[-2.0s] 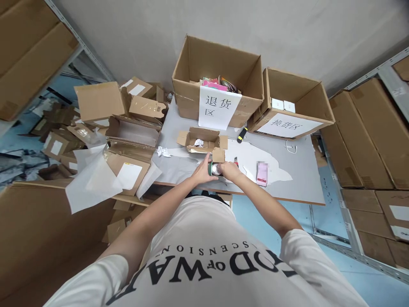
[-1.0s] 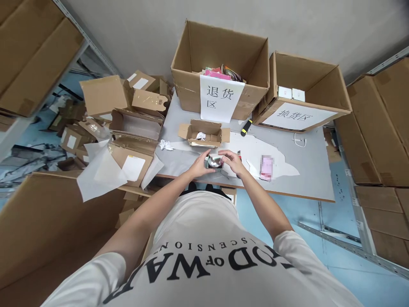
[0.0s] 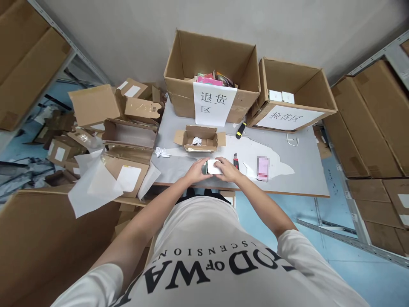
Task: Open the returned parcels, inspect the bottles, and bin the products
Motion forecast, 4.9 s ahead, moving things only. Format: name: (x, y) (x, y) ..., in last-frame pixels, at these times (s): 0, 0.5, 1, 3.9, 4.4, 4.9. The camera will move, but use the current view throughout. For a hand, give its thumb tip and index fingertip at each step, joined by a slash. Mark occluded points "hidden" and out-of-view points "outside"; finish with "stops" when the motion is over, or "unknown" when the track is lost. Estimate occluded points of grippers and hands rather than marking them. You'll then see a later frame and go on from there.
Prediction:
green and white product box: (212, 167) (256, 138) (343, 79) (286, 98) (286, 98) hidden
small opened cardboard box: (200, 139) (200, 139) (200, 139) (135, 96) (119, 97) (119, 97)
left hand: (213, 176)/(211, 158) (208, 169)/(203, 149) (210, 165)/(204, 151) (116, 113)/(105, 102) unknown
right hand: (216, 176)/(213, 168) (265, 141)/(272, 134) (354, 75)/(372, 69) unknown

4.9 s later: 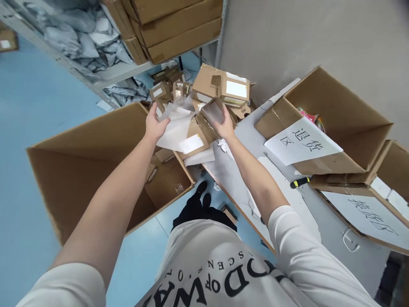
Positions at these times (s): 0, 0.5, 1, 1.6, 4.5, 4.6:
large open cardboard carton: (112, 175) (112, 175) (112, 175) (112, 175) (136, 177) (139, 174)
left hand: (173, 119)/(158, 101) (116, 155)/(106, 149) (81, 183)/(79, 178) (82, 190)/(77, 186) (9, 240)/outside (8, 232)/(13, 228)
right hand: (209, 121)/(219, 103) (160, 148)/(162, 126) (125, 167)/(126, 149) (135, 170)/(138, 156) (167, 190)/(173, 182) (167, 189)/(172, 181)

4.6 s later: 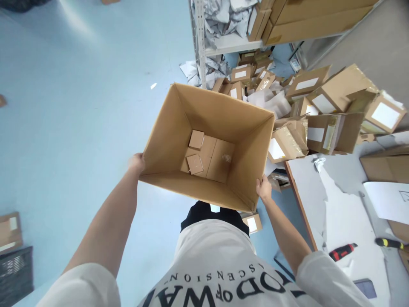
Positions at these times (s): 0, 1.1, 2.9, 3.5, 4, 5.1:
large open cardboard carton: (208, 148) (226, 138) stops
taped cardboard parcel with white label: (195, 164) (195, 164) (203, 163) (200, 162) (200, 163) (240, 143)
left hand: (146, 157)/(145, 155) (188, 162)/(183, 153) (200, 168)/(196, 162) (197, 170)/(194, 165) (194, 171)/(192, 167) (212, 159)/(207, 149)
right hand: (258, 180)/(260, 175) (256, 164)/(258, 152) unknown

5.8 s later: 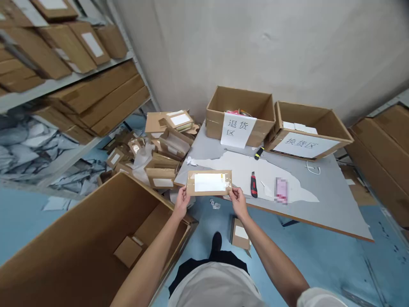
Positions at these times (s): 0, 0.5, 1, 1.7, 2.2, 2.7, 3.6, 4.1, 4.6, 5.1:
taped cardboard parcel with white label: (209, 182) (232, 174) (231, 168) stops
left hand: (190, 192)/(190, 186) (214, 172)/(215, 172) (218, 175)/(216, 167) (217, 177)/(216, 173) (216, 175)/(217, 176) (220, 166)/(219, 164) (221, 170)/(218, 167) (220, 173)/(217, 171) (219, 179)/(217, 172) (220, 178)/(218, 173)
right hand: (230, 190)/(231, 190) (248, 184)/(248, 185) (245, 178)/(248, 180) (243, 184)/(245, 179) (244, 184)/(243, 180) (249, 175)/(246, 177) (267, 181)/(269, 179) (272, 192)/(280, 194) (259, 186)/(262, 177) (247, 186)/(248, 175)

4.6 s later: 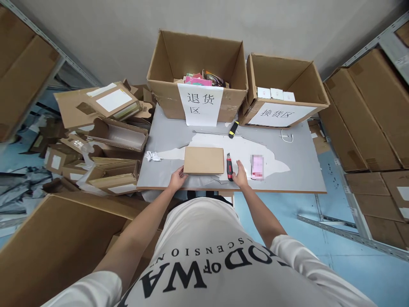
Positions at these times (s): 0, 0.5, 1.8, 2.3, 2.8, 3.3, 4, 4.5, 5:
left hand: (189, 175)/(186, 165) (189, 175)/(188, 166) (187, 162)/(184, 155) (185, 167)/(183, 159) (187, 165)/(187, 161) (188, 165)/(187, 158) (185, 166)/(183, 160) (189, 175)/(188, 169) (188, 165)/(185, 158)
right hand: (234, 173)/(237, 161) (221, 175)/(222, 162) (223, 157)/(221, 159) (223, 171)/(225, 161) unknown

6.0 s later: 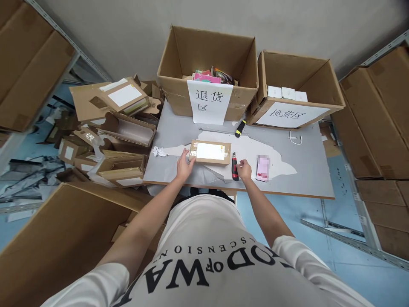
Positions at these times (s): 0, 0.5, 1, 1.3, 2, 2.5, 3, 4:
red and black utility knife: (235, 167) (234, 163) (217, 157) (202, 151) (201, 147) (204, 148) (221, 147) (244, 153)
left hand: (194, 159)/(189, 150) (205, 171)/(206, 159) (205, 173)/(206, 158) unknown
right hand: (238, 164)/(239, 162) (231, 171)/(237, 166) unknown

